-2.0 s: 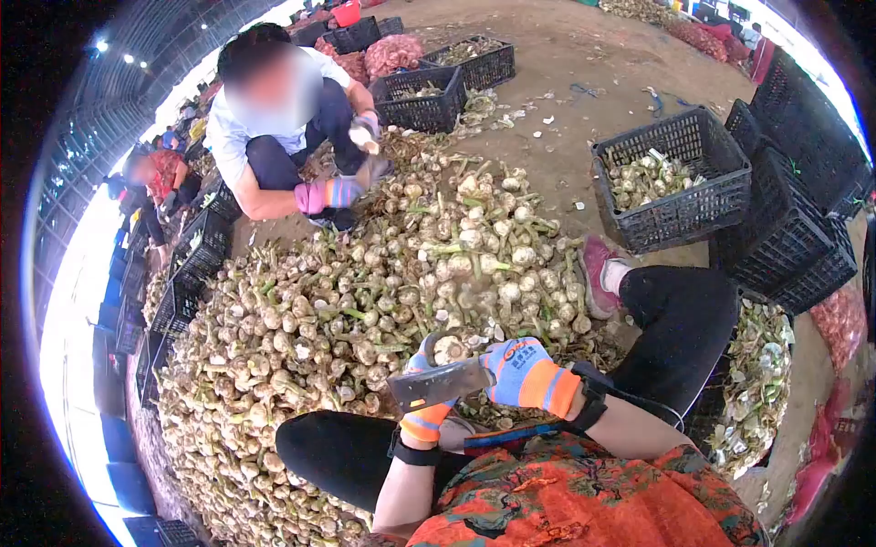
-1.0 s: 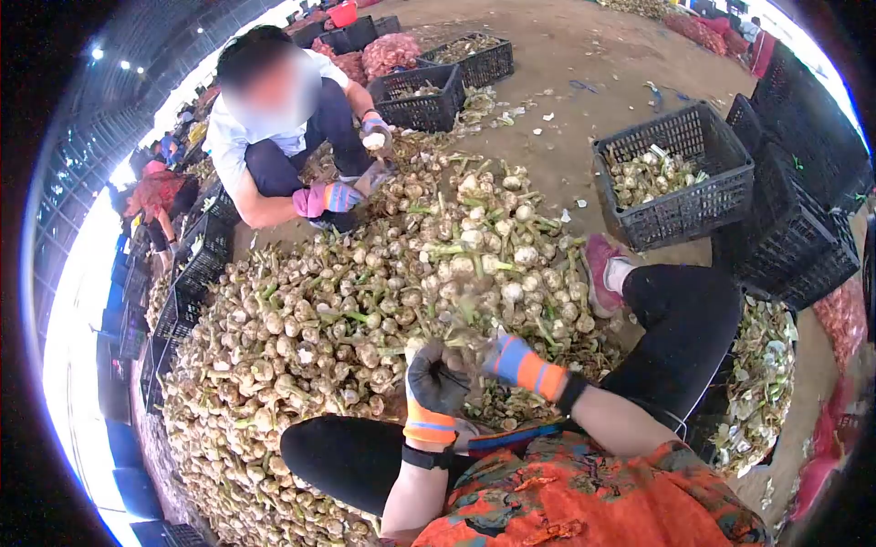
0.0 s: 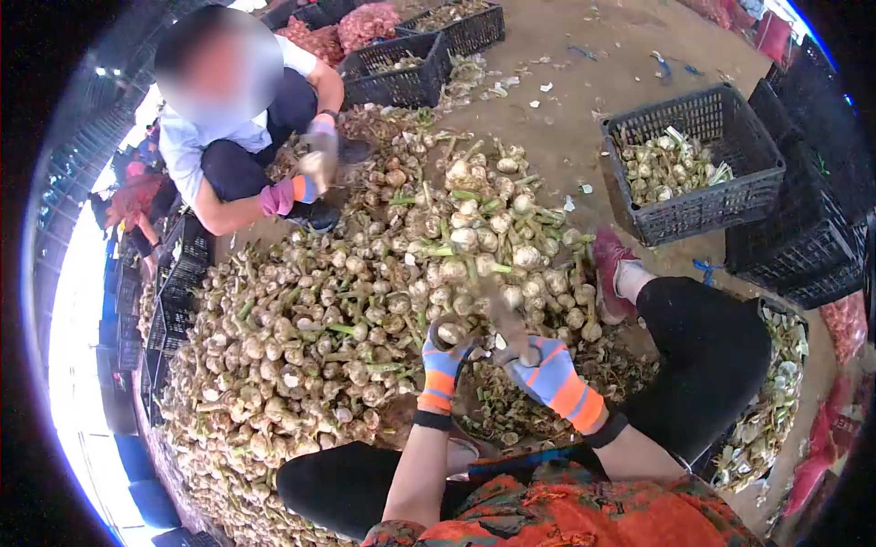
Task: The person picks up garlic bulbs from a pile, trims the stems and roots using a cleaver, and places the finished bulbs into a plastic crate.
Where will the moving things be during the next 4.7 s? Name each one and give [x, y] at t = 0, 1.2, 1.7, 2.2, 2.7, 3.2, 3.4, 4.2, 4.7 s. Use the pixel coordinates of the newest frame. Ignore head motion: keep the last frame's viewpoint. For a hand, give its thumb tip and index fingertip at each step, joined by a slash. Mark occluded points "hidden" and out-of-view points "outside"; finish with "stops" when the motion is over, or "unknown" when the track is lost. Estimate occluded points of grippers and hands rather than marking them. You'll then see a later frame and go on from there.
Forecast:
steel cleaver: [504, 317] [504, 329] [429, 455] [476, 351] [431, 423] [579, 297] [602, 278] [577, 278] [455, 390]
garlic bulb: [450, 332] [435, 447] [436, 426] [433, 437] [393, 438] [320, 416] hidden hidden hidden
left hand: [471, 337]/[450, 318] [463, 453]/[442, 425] [441, 433]/[437, 406] [461, 438]/[435, 415] [424, 431]/[420, 419] [315, 434]/[321, 420] [323, 350]/[330, 341] [449, 344]/[428, 341] [450, 374]/[430, 348]
right hand: [505, 363]/[505, 356] [515, 377]/[523, 363] [489, 456]/[488, 431] [503, 383]/[510, 367] [463, 445]/[460, 424] [560, 311]/[551, 312] [554, 323]/[547, 339] [527, 331]/[525, 328] [498, 403]/[501, 385]

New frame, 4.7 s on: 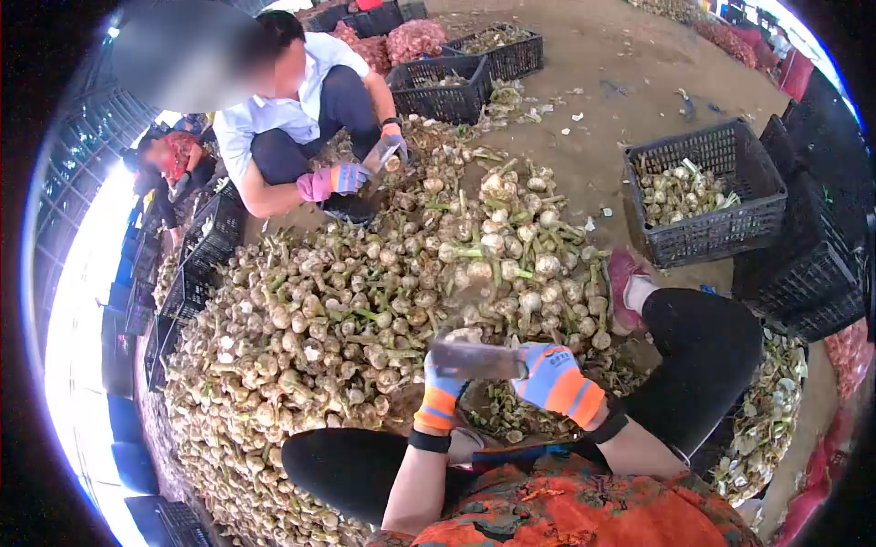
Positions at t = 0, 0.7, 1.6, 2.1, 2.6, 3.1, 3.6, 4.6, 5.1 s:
steel cleaver: [476, 361] [454, 415] [515, 369] [474, 352] [579, 279] [570, 273] [467, 386] [489, 351] [486, 357]
garlic bulb: [461, 338] [459, 385] [429, 384] [434, 366] hidden hidden hidden hidden hidden
garlic bulb: hidden hidden hidden hidden hidden [456, 306] [453, 347] [468, 393] [430, 365]
left hand: [471, 354]/[455, 328] [478, 397]/[455, 370] [416, 369]/[430, 360] [418, 358]/[428, 357] [411, 322]/[401, 310] [466, 309]/[454, 297] [452, 348]/[450, 328] [489, 404]/[460, 368] [444, 364]/[449, 357]
right hand: [514, 377]/[518, 362] [505, 425]/[510, 406] [490, 403]/[486, 395] [490, 375]/[493, 370] [545, 314]/[536, 316] [534, 316]/[528, 317] [514, 399]/[520, 377] [529, 386]/[533, 369] [502, 395]/[504, 384]

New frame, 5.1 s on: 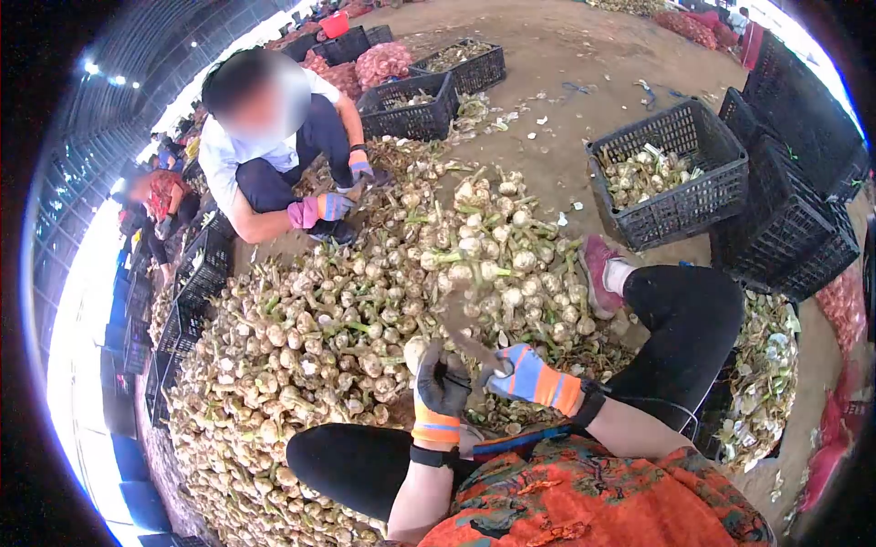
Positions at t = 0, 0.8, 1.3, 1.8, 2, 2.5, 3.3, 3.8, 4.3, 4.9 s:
steel cleaver: [469, 342] [553, 264] [480, 321] [457, 378] [457, 385] [458, 381] [472, 333] [462, 367] [579, 253] [526, 290]
garlic bulb: hidden hidden [454, 325] [467, 353] [468, 357] [466, 356] [426, 359] [440, 352] hidden hidden
left hand: [430, 351]/[434, 344] [464, 332]/[445, 329] [473, 329]/[457, 312] [457, 348]/[467, 342] [470, 359]/[466, 345] [475, 362]/[458, 344] [443, 355]/[433, 351] [451, 355]/[456, 350] [388, 314]/[382, 316] [453, 317]/[441, 304]
right hand: [489, 377]/[490, 366] [522, 304]/[520, 311] [506, 338]/[506, 327] [506, 391]/[506, 372] [508, 396]/[510, 380] [503, 398]/[505, 379] [488, 374]/[488, 361] [493, 369]/[500, 360] [541, 290]/[539, 293] [511, 314]/[504, 310]

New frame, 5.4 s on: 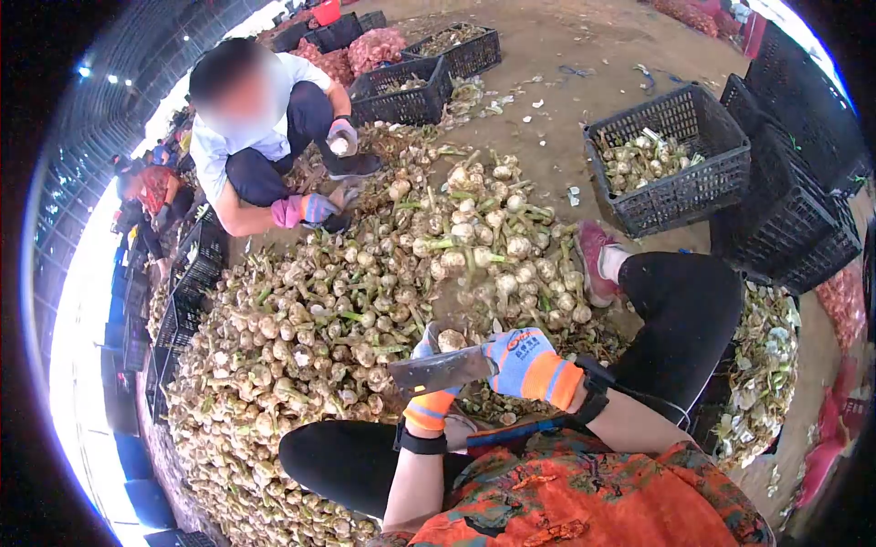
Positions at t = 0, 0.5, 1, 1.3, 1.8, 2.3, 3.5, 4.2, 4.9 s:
steel cleaver: [441, 372] [446, 388] [470, 337] [449, 362] [611, 239] [579, 241] [448, 393] [460, 343] [568, 248]
garlic bulb: [450, 341] [454, 357] [414, 351] [424, 344] [289, 331] hidden hidden hidden hidden
garlic bulb: hidden hidden hidden hidden hidden [454, 288] [451, 364] [412, 341] hidden
left hand: [462, 347]/[454, 325] [468, 366]/[457, 343] [446, 362]/[448, 352] [450, 352]/[446, 340] [310, 328]/[316, 315] [465, 305]/[466, 295] [472, 372]/[451, 348] [432, 339]/[438, 336] [402, 310]/[393, 305]
right hand: [494, 379]/[494, 358] [498, 383]/[502, 367] [484, 367]/[483, 356] [479, 369]/[477, 356] [559, 277]/[558, 288] [530, 292]/[533, 293] [498, 393]/[499, 374] [476, 373]/[474, 357] [522, 300]/[523, 305]

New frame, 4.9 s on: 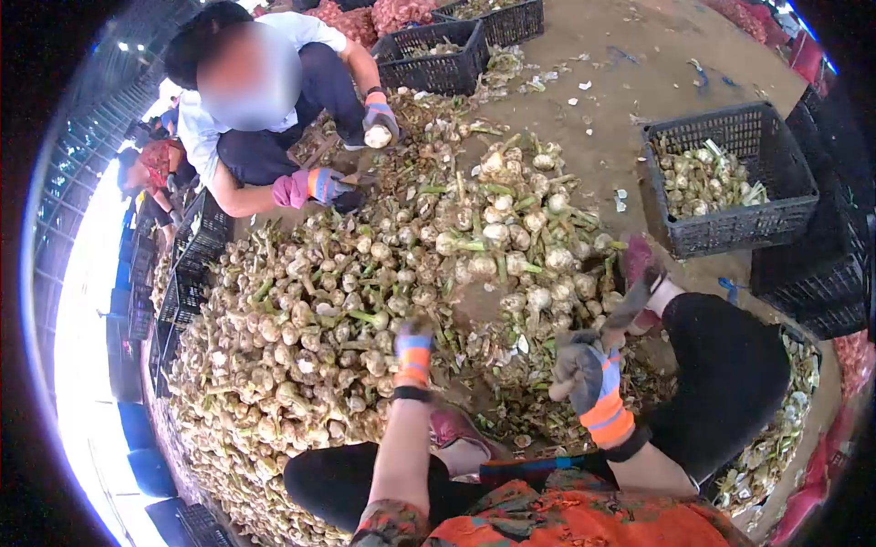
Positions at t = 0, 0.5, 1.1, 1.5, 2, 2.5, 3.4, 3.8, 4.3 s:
steel cleaver: [632, 304] [615, 293] [609, 307] [500, 388] [451, 460] [455, 456] [466, 456] [465, 454] [537, 313]
garlic bulb: hidden hidden [477, 339] [457, 374] [455, 420] [455, 423] [464, 434] [461, 439] [469, 465]
left hand: [420, 323]/[410, 314] [482, 326]/[454, 318] [489, 350]/[459, 331] [484, 389]/[458, 353] [461, 430]/[441, 397] [477, 435]/[442, 404] [479, 449]/[461, 411] [492, 457]/[457, 422] [498, 478]/[464, 440]
right hand: [569, 358]/[570, 364] [554, 353]/[553, 347] [549, 369]/[551, 361] [532, 415]/[532, 395] [513, 470]/[516, 441] [509, 465]/[512, 439] [521, 465]/[523, 439] [512, 461]/[513, 432] [539, 368]/[550, 357]

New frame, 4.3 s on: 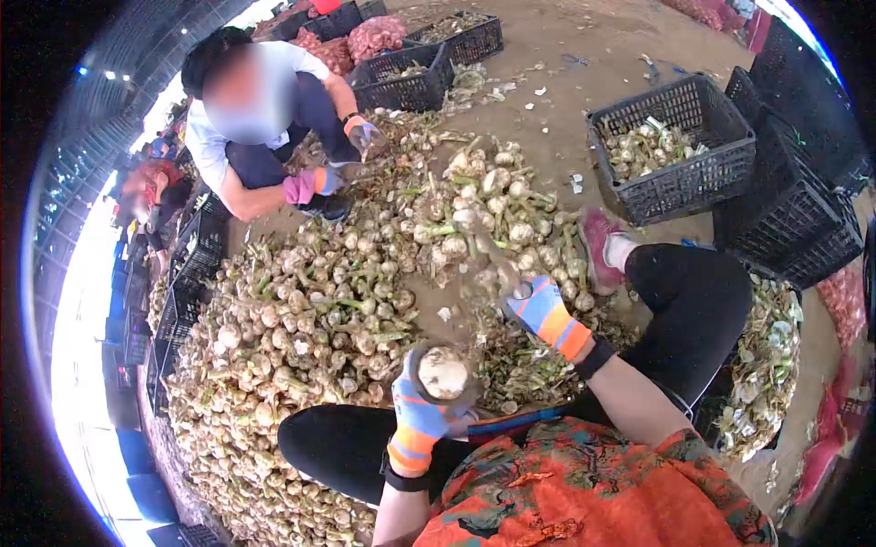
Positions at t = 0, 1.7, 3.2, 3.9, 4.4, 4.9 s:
steel cleaver: [495, 257] [536, 239] [520, 247] [423, 377] [462, 317] [460, 332]
garlic bulb: hidden hidden [381, 278] [429, 339] [436, 344] [397, 333]
left hand: [470, 385]/[436, 348] [382, 302]/[387, 293] [396, 283]/[376, 269] [437, 349]/[414, 318] [466, 355]/[434, 327] [421, 330]/[421, 319]
right hand: [503, 304]/[513, 298] [506, 288]/[502, 292] [484, 300]/[482, 301] [477, 379]/[478, 354] [502, 339]/[507, 324] [473, 358]/[472, 343]

